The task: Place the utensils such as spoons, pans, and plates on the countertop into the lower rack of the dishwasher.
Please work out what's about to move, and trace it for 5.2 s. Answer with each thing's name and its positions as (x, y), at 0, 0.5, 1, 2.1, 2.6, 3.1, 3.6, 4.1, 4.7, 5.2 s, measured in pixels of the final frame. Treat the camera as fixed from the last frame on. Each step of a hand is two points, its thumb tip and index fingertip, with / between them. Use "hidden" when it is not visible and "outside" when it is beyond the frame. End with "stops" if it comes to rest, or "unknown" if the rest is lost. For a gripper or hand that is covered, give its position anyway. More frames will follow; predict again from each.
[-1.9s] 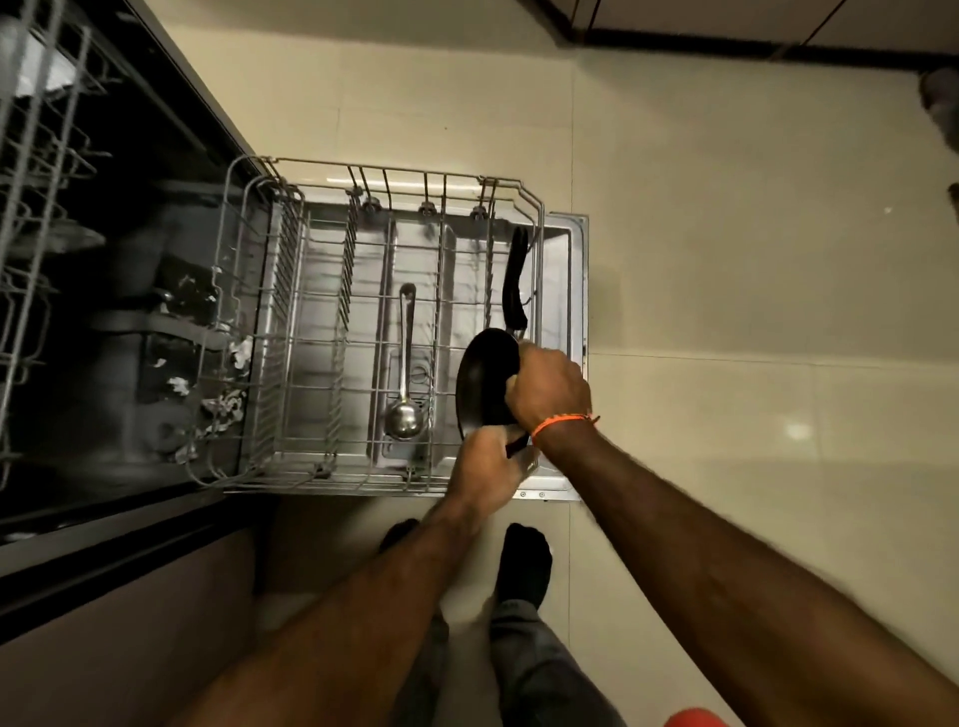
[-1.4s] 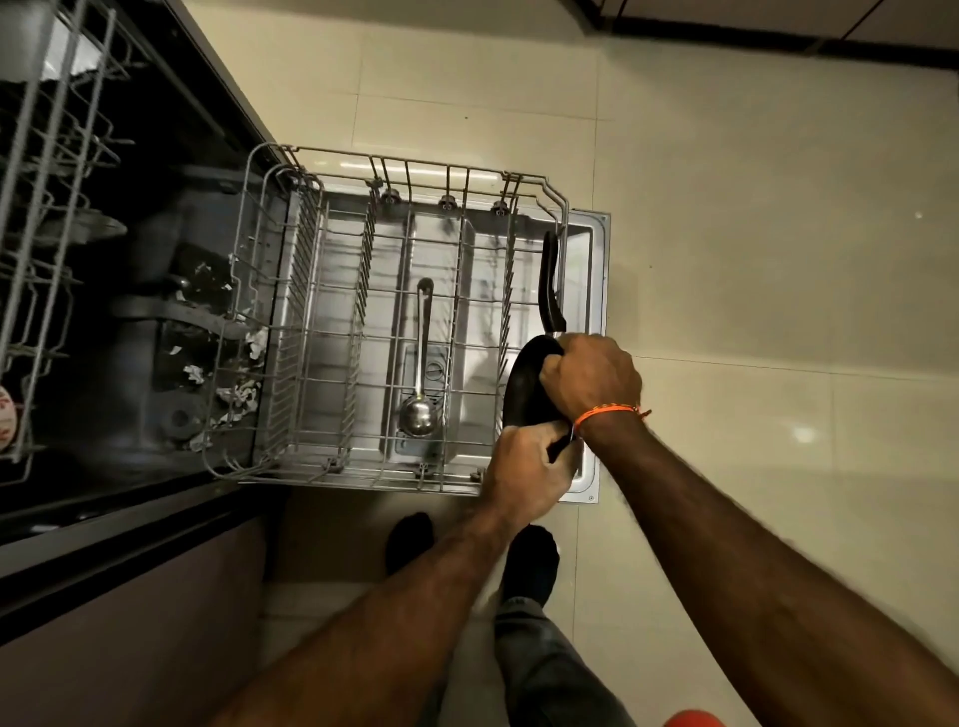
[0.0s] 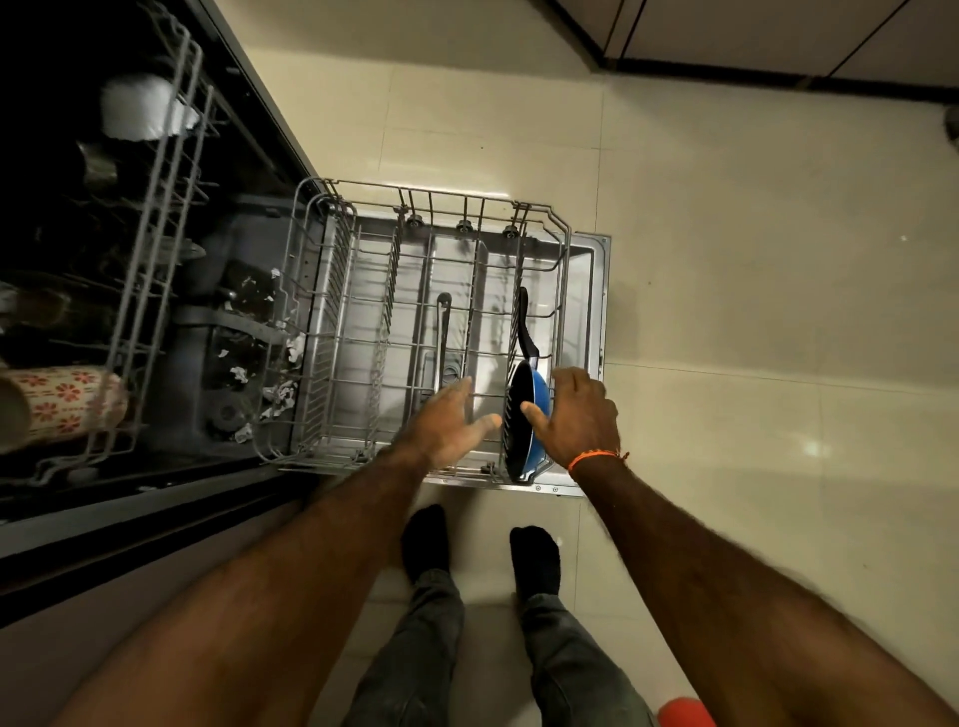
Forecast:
round green plate: hidden (246, 529) hidden hidden hidden hidden hidden outside (390, 243) (379, 211)
left hand: (502, 415)/(469, 373) (427, 486)/(339, 376) unknown
right hand: (527, 402)/(556, 375) (479, 474)/(489, 352) unknown

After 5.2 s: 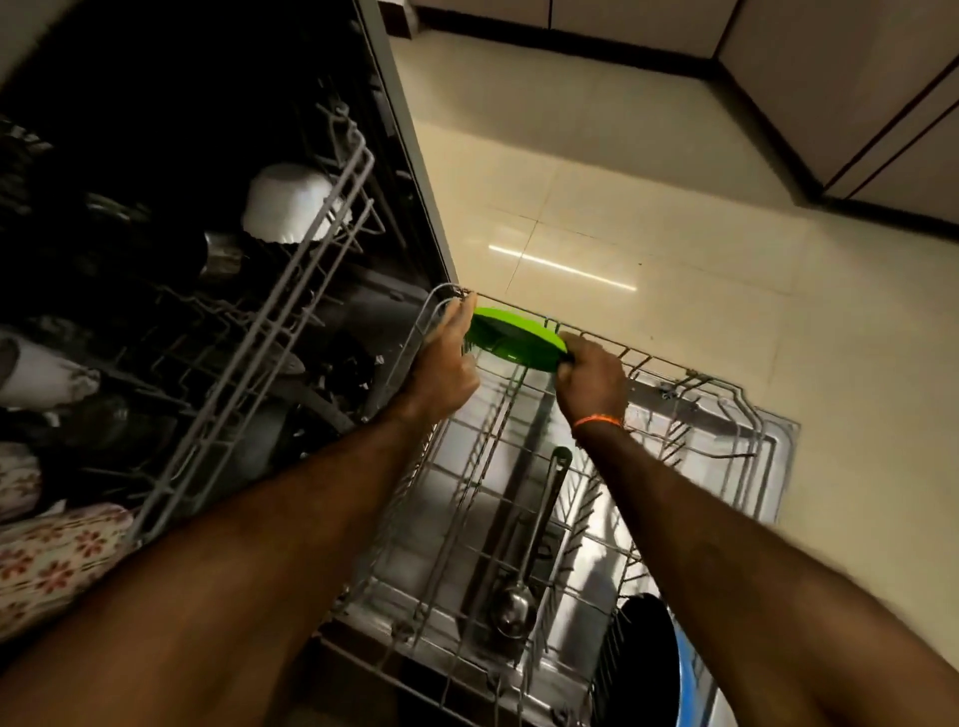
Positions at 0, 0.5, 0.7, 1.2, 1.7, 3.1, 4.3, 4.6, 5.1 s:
round green plate: (515, 339) (498, 352) stops
left hand: (456, 365)/(469, 292) (462, 367)/(450, 310) (470, 378)/(446, 307) outside/(110, 447) unknown
right hand: (569, 368)/(556, 339) (543, 372)/(540, 346) (544, 394)/(551, 336) (481, 701)/(468, 442) unknown

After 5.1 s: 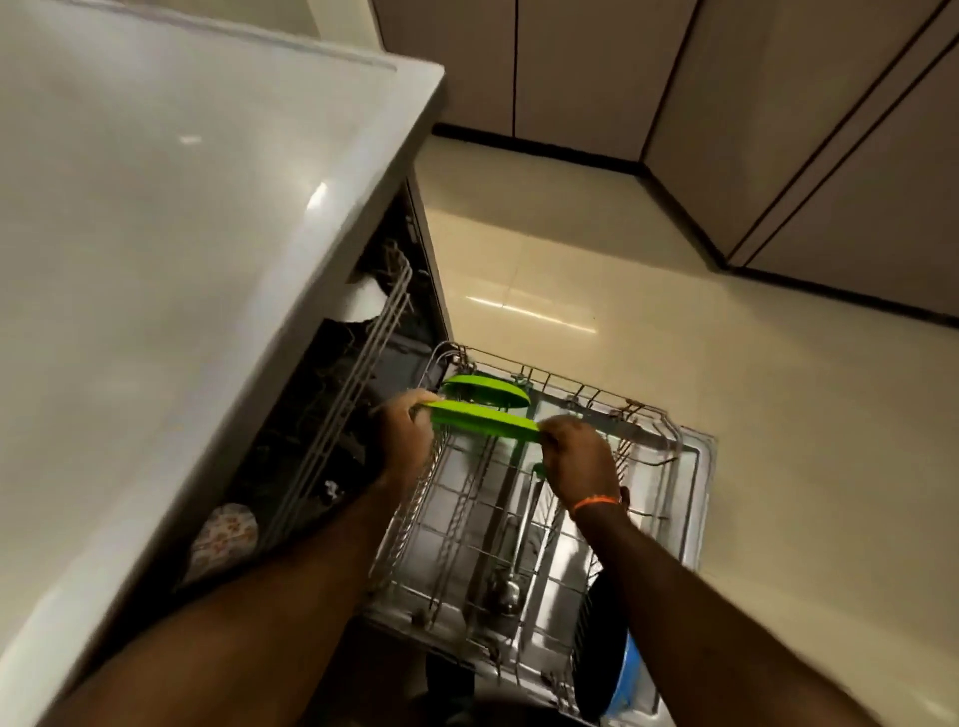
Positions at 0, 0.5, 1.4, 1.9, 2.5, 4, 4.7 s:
left hand: (419, 419)/(433, 404) (434, 408)/(440, 392) (486, 453)/(419, 397) outside unknown
right hand: (545, 442)/(538, 436) (522, 428)/(521, 423) (539, 479)/(545, 413) outside unknown

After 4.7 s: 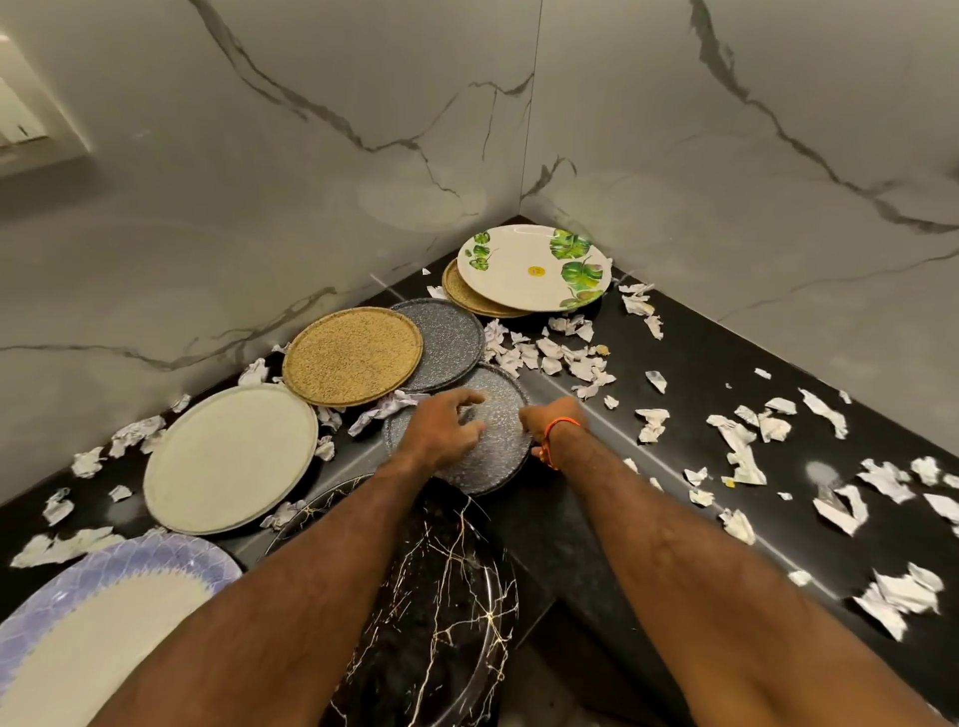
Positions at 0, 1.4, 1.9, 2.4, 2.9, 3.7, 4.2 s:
gray speckled plate: (465, 430) hidden outside outside outside outside outside
left hand: (484, 427)/(482, 396) outside outside outside outside outside outside

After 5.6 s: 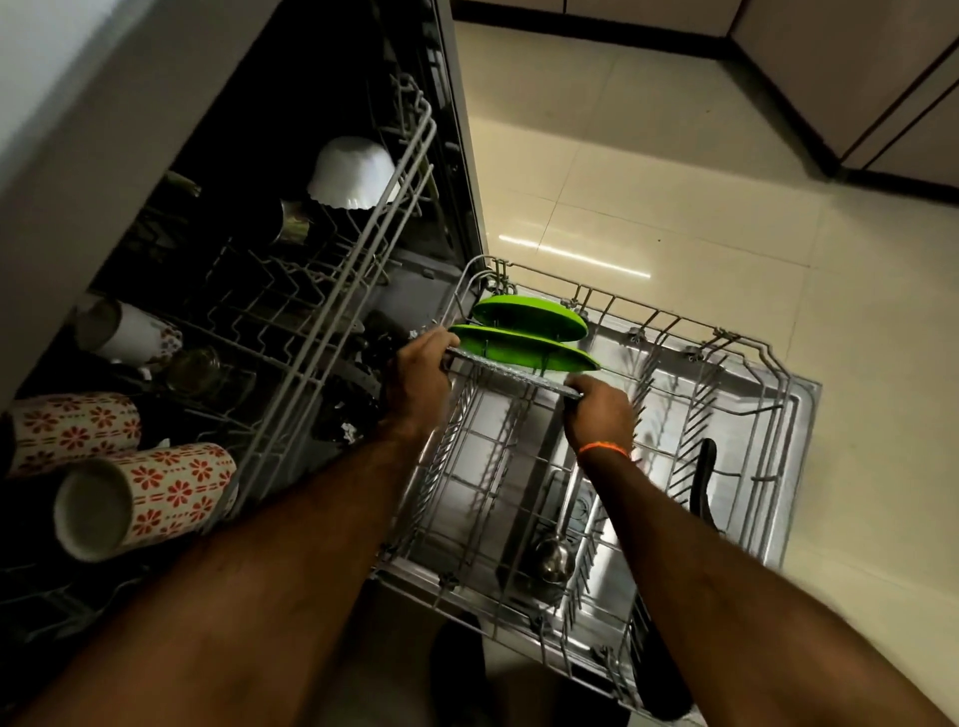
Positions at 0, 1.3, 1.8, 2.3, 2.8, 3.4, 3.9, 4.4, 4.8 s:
right hand: (573, 404)/(567, 388) outside unknown

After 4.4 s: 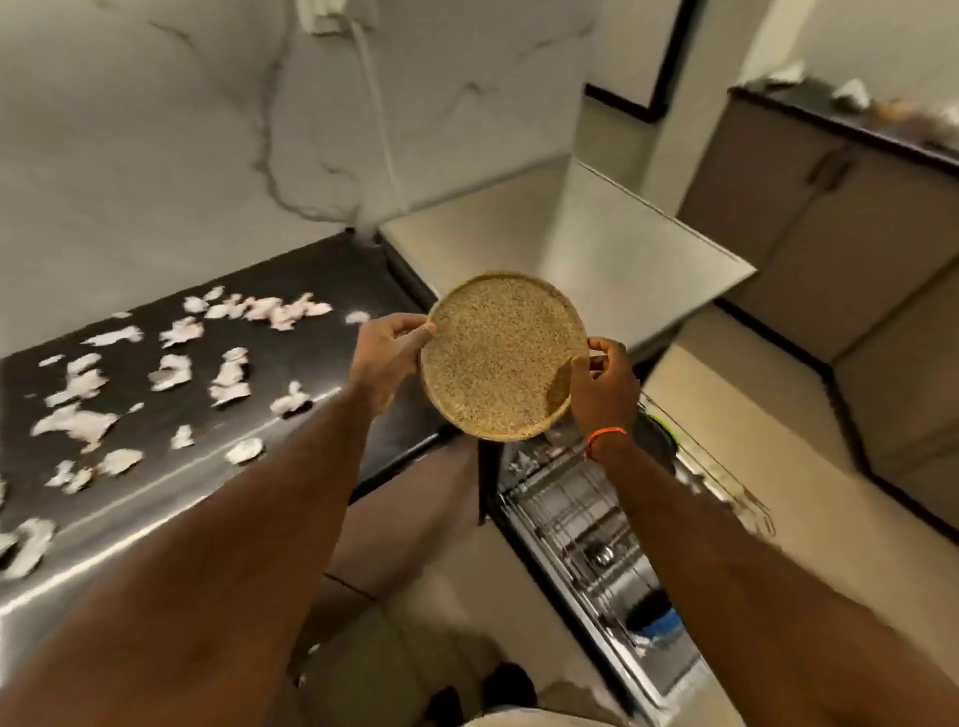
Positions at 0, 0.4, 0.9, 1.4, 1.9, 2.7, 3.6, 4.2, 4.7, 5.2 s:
tan speckled plate: (503, 355) (643, 440) (579, 485) (574, 486) (577, 478) hidden hidden hidden hidden hidden
gray speckled plate: outside outside outside outside outside outside outside outside outside (214, 425)
left hand: (435, 330)/(435, 330) (618, 397)/(613, 397) (553, 457)/(551, 455) (565, 475)/(556, 463) (564, 462)/(546, 449) (283, 521)/(252, 499) outside outside outside (92, 507)/(128, 479)
right hand: (582, 351)/(587, 345) (656, 468)/(671, 464) (603, 517)/(594, 510) (588, 513)/(583, 504) (593, 516)/(602, 493) (331, 495)/(308, 480) outside outside outside (297, 413)/(282, 405)

